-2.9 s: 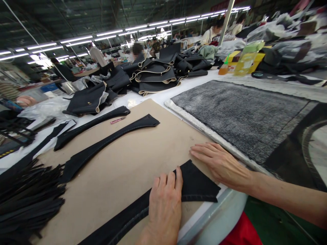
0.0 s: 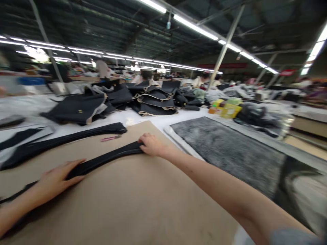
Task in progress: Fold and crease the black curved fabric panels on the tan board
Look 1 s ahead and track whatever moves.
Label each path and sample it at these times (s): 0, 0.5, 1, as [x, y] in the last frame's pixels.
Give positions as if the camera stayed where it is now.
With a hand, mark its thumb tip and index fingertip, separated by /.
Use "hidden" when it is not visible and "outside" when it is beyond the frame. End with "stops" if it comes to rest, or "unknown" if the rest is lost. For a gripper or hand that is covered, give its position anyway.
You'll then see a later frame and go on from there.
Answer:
black curved fabric panel: [95, 163] [124, 153] [124, 153]
right hand: [143, 147]/[141, 144] [306, 213]/[295, 203] outside/[318, 220]

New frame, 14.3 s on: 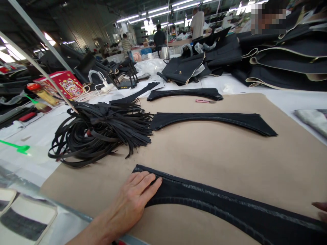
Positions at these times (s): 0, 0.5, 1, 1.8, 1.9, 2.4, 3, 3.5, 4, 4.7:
black curved fabric panel: [204, 196] [186, 190] [184, 190] [185, 191] [184, 190] [184, 191] [184, 191] [178, 190] [186, 193] [197, 197]
thin black reinforcing strip: [204, 190] [184, 183] [182, 183] [180, 183] [180, 182] [181, 184] [181, 183] [176, 183] [186, 185] [198, 192]
left hand: [147, 188]/[162, 180] [146, 191]/[161, 181] [145, 192]/[160, 181] [146, 191]/[160, 180] [144, 190]/[159, 179] [146, 186]/[158, 173] [148, 187]/[157, 173] [146, 185]/[153, 172] [146, 183]/[155, 173] [159, 186]/[167, 179]

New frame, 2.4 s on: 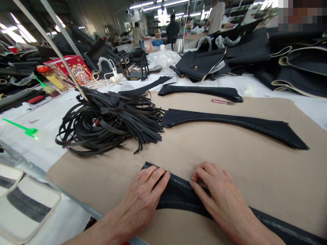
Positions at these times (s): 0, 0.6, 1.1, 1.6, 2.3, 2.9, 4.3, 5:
black curved fabric panel: [200, 199] [201, 199] [193, 197] [204, 201] [217, 208] [200, 206] [190, 206] [191, 208]
thin black reinforcing strip: [197, 190] [197, 190] [191, 188] [204, 192] [217, 202] [201, 198] hidden hidden
left hand: [157, 187]/[171, 174] [159, 188]/[170, 174] [157, 185]/[165, 172] [159, 184]/[169, 175] [172, 189]/[181, 182] [139, 167]/[145, 164] [138, 174]/[141, 177] [132, 181]/[147, 176]
right hand: [194, 179]/[195, 185] [195, 179]/[195, 183] [197, 195]/[176, 183] [191, 194]/[178, 185] [262, 224]/[228, 205] [169, 182]/[164, 181] [159, 179]/[152, 183] [159, 185]/[153, 185]

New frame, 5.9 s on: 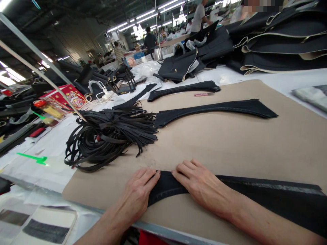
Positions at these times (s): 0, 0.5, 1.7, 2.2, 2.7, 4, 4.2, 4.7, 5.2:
black curved fabric panel: [204, 185] [205, 187] [195, 186] [200, 187] [205, 189] [231, 189] [232, 188] [237, 190] [244, 192]
left hand: [150, 183]/[162, 174] [157, 181]/[170, 175] [181, 194]/[186, 179] unknown
right hand: [179, 181]/[176, 179] [181, 182]/[177, 180] [221, 187]/[199, 183] unknown

